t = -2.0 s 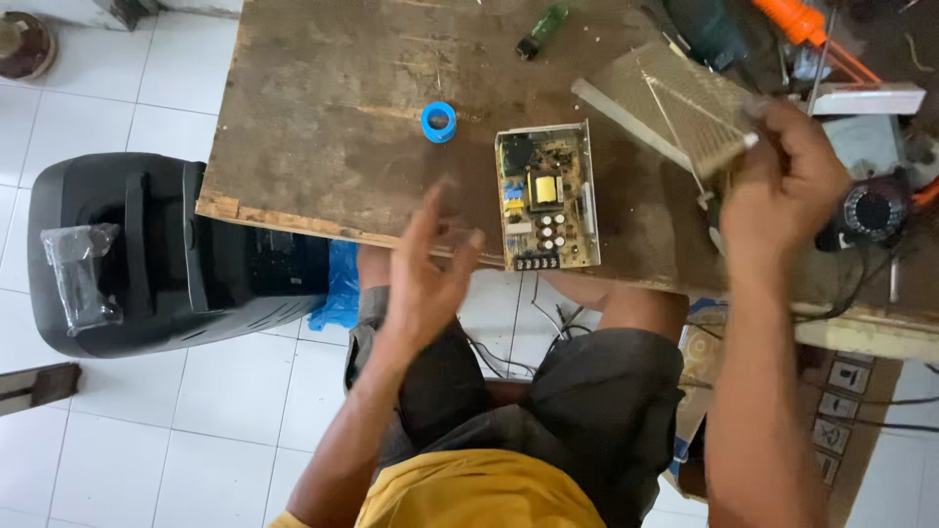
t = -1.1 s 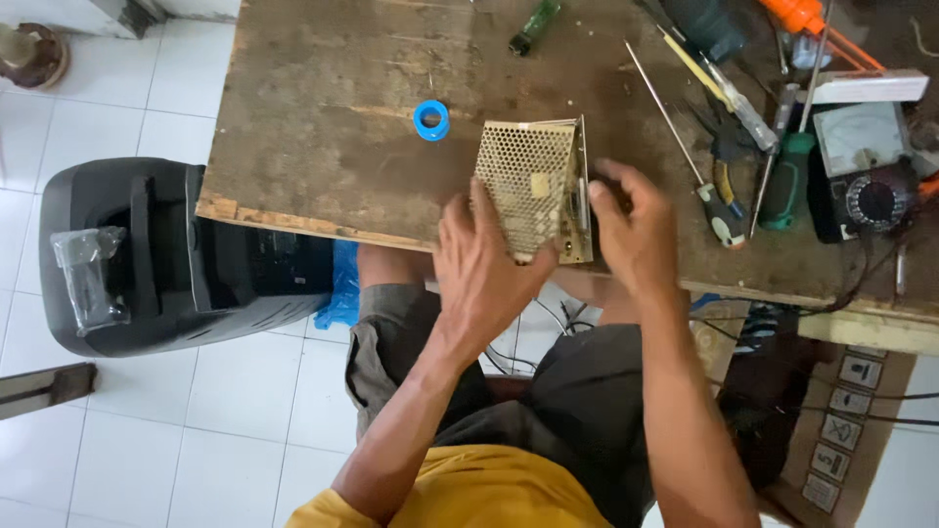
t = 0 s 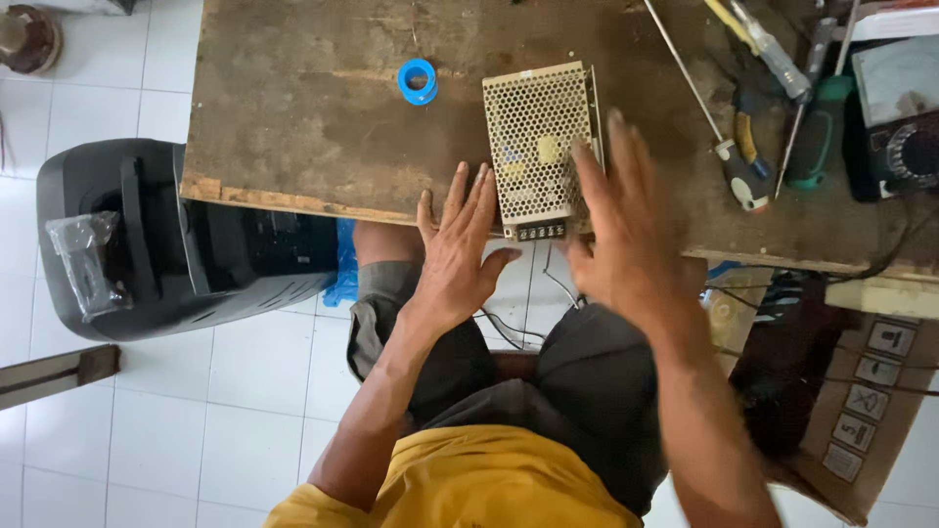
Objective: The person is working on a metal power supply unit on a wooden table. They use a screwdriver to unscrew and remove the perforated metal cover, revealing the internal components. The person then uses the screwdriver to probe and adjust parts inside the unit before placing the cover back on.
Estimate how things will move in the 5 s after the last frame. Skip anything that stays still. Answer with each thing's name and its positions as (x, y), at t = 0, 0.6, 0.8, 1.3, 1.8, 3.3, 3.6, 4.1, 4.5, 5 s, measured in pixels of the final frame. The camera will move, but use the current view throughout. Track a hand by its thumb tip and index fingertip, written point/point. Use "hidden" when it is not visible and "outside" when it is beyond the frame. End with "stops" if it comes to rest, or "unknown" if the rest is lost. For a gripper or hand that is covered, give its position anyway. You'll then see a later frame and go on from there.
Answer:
perforated metal cover: (538, 144) (538, 147) (534, 154) (543, 152) (549, 153) (573, 153) (579, 151) (556, 150) (569, 166) (573, 169)
power supply chassis with circuit board: (544, 153) (545, 155) (545, 158) (553, 161) (558, 162) (578, 156) (583, 155) (560, 152) (571, 167) (574, 169)
left hand: (516, 247)/(493, 177) (526, 242)/(491, 177) (523, 239)/(491, 180) (526, 252)/(481, 167) (537, 253)/(556, 87) (543, 248)/(573, 99) (542, 246)/(588, 93) (521, 112)/(519, 53) (539, 147)/(525, 108) (486, 183)/(508, 119)
right hand: (569, 243)/(579, 143) (505, 105)/(520, 44) (501, 107)/(499, 73) (576, 182)/(590, 68) (569, 266)/(607, 199) (583, 247)/(602, 201) (593, 239)/(601, 204) (571, 224)/(580, 187) (513, 248)/(579, 170) (545, 225)/(579, 150)

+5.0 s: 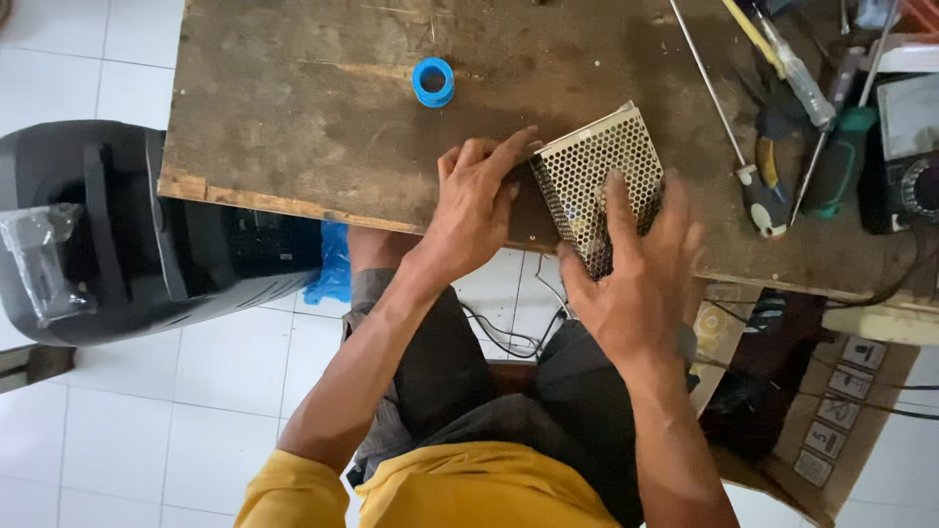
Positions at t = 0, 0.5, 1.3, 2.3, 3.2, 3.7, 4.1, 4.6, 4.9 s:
perforated metal cover: (605, 191) (602, 189) (597, 205) (590, 205) (654, 263) (649, 281) (672, 336) (642, 239) (603, 229)
power supply chassis with circuit board: (605, 191) (601, 191) (588, 200) stops
left hand: (503, 195)/(532, 131) (513, 179)/(542, 146) (504, 219)/(555, 134) (514, 199)/(580, 134) (524, 279)/(553, 240) (532, 297)/(551, 253) (545, 322)/(575, 306) (532, 289)/(542, 264) (534, 285)/(545, 251)
right hand: (569, 246)/(615, 173) (569, 249)/(608, 175) (600, 271)/(609, 182) (593, 272)/(598, 185) (623, 296)/(739, 252) (617, 272)/(726, 256) (691, 298)/(794, 328) (613, 298)/(674, 218) (589, 287)/(624, 206)

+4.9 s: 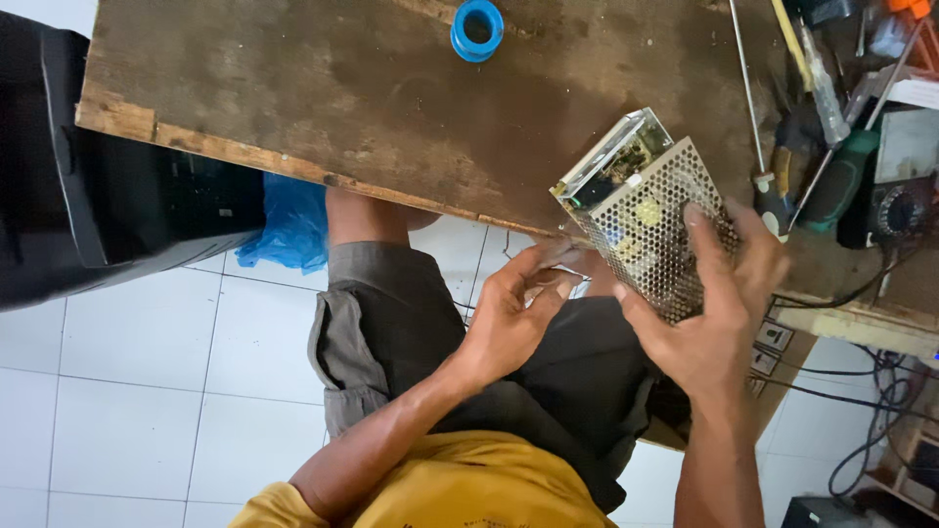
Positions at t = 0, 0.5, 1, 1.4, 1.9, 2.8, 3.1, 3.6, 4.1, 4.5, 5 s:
perforated metal cover: (660, 230) (648, 217) (645, 215) (644, 219) (632, 219) (638, 246) (634, 248) (634, 257) (632, 265) (627, 276) (632, 283)
power supply chassis with circuit board: (640, 198) (640, 198) (638, 204) (636, 210) (629, 216) (635, 228) (636, 231) (638, 241) (634, 250) (631, 256) (635, 261)
left hand: (568, 280)/(578, 244) (543, 249)/(548, 207) (664, 108)/(646, 125) (630, 148)/(655, 122) (626, 180)/(649, 127) (638, 219)/(631, 137) (624, 217)/(624, 134) (624, 223)/(629, 152) (595, 170)/(621, 160) (588, 175)/(614, 171) (626, 208)/(634, 189)
right hand: (624, 286)/(691, 210) (614, 265)/(666, 199) (605, 265)/(658, 196) (603, 268)/(656, 204) (600, 272)/(659, 207) (599, 271)/(701, 215) (616, 285)/(709, 222) (611, 293)/(714, 243) (608, 295)/(714, 246) (613, 294)/(702, 258) (620, 287)/(706, 262)

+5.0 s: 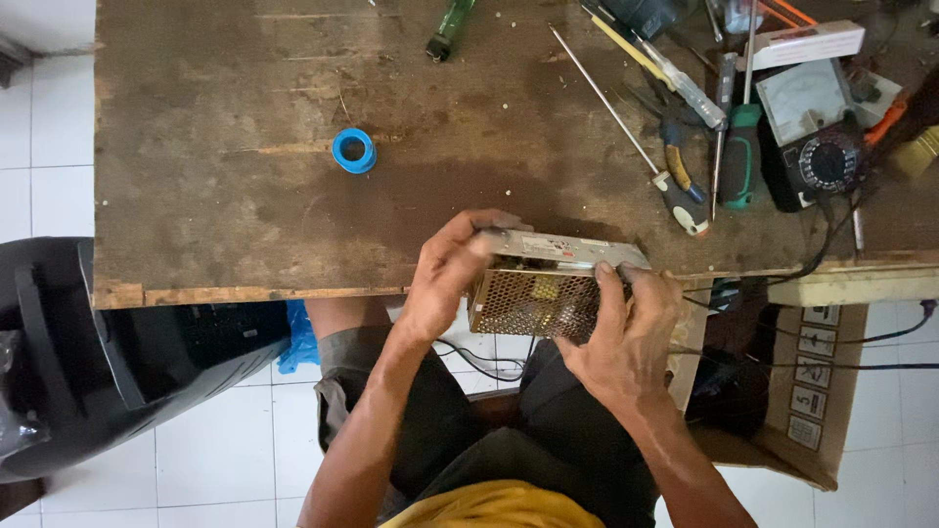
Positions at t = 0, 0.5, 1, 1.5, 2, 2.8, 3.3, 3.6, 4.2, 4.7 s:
perforated metal cover: (543, 302) (543, 303) (552, 301) (543, 283) (540, 269) (548, 213) (569, 212) (556, 208) (566, 210) (577, 226)
power supply chassis with circuit board: (555, 280) (553, 284) (555, 282) (546, 274) (538, 263) (534, 206) (533, 202) (537, 202) (544, 206) (524, 220)
left hand: (494, 242)/(516, 221) (496, 223)/(516, 221) (490, 211)/(513, 213) (503, 217)/(517, 202) (524, 238)/(511, 201) (481, 172)/(498, 127) (476, 154)/(495, 118) (486, 157)/(495, 140) (487, 169)/(493, 118) (510, 214)/(497, 134)
right hand: (555, 307)/(598, 265) (552, 323)/(598, 266) (565, 334)/(611, 260) (557, 325)/(592, 239) (547, 322)/(588, 228) (557, 279)/(590, 176) (574, 265)/(602, 173) (576, 267)/(595, 177) (587, 273)/(617, 179) (588, 291)/(619, 190)

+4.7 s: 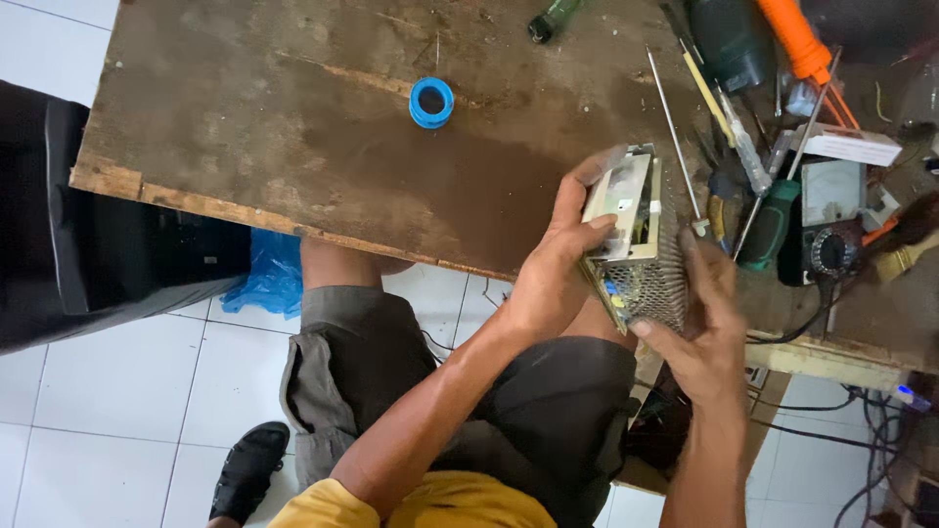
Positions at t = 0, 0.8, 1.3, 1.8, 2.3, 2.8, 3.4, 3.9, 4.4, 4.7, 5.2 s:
perforated metal cover: (656, 257) (678, 285) (676, 297) (664, 299) (656, 283) (653, 267) (606, 262) (583, 234) stops
power supply chassis with circuit board: (628, 239) (642, 264) (637, 264) (633, 265) (633, 267) (631, 259) (616, 250) (596, 221) (605, 219) (599, 222) (597, 227)
left hand: (625, 231)/(622, 146) (658, 307)/(652, 199) (625, 302)/(642, 207) (620, 268)/(636, 198) (623, 274)/(641, 198) (659, 307)/(649, 196) (576, 255)/(566, 179) (568, 209)/(554, 139) (555, 203)/(542, 140) (553, 209)/(535, 134) (557, 212)/(546, 138)
right hand: (628, 318)/(687, 232) (616, 323)/(711, 238) (612, 343)/(708, 251) (610, 353)/(698, 254) (597, 327)/(685, 243) (601, 313)/(680, 238) (620, 302)/(729, 248) (605, 241)/(668, 198) (565, 281)/(665, 220) (580, 277)/(631, 213) (590, 293)/(658, 207)

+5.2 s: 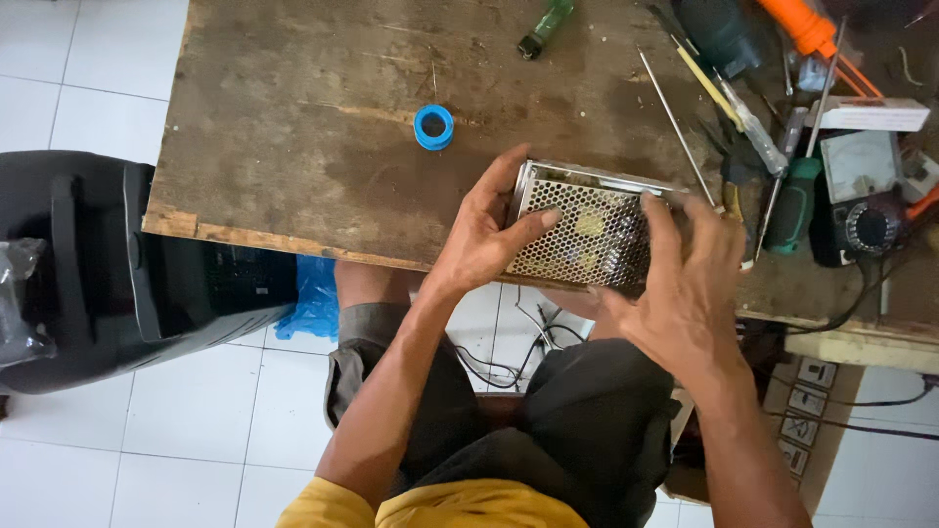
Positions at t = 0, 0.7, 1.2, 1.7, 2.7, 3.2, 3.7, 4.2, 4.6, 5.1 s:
perforated metal cover: (587, 235) (585, 232) (582, 249) (588, 265) (597, 250) (599, 238) (597, 206) (596, 204) (598, 198) (590, 195)
power supply chassis with circuit board: (594, 224) (590, 224) (598, 231) (607, 236) (609, 227) (606, 224) (602, 205) (598, 204) (602, 199) (594, 196)
left hand: (552, 213)/(536, 147) (548, 208)/(533, 147) (554, 230)/(545, 179) (545, 259)/(537, 211) (559, 237)/(553, 194) (562, 211)/(556, 177) (567, 174)/(541, 154) (559, 256)/(603, 170) (599, 260)/(659, 172) (605, 268)/(667, 172)
right hand: (598, 290)/(649, 199) (595, 284)/(653, 185) (581, 282)/(656, 222) (576, 295)/(654, 253) (597, 279)/(682, 212) (591, 286)/(683, 189) (604, 270)/(656, 162) (619, 264)/(642, 168) (684, 252)/(702, 173) (655, 271)/(648, 251)

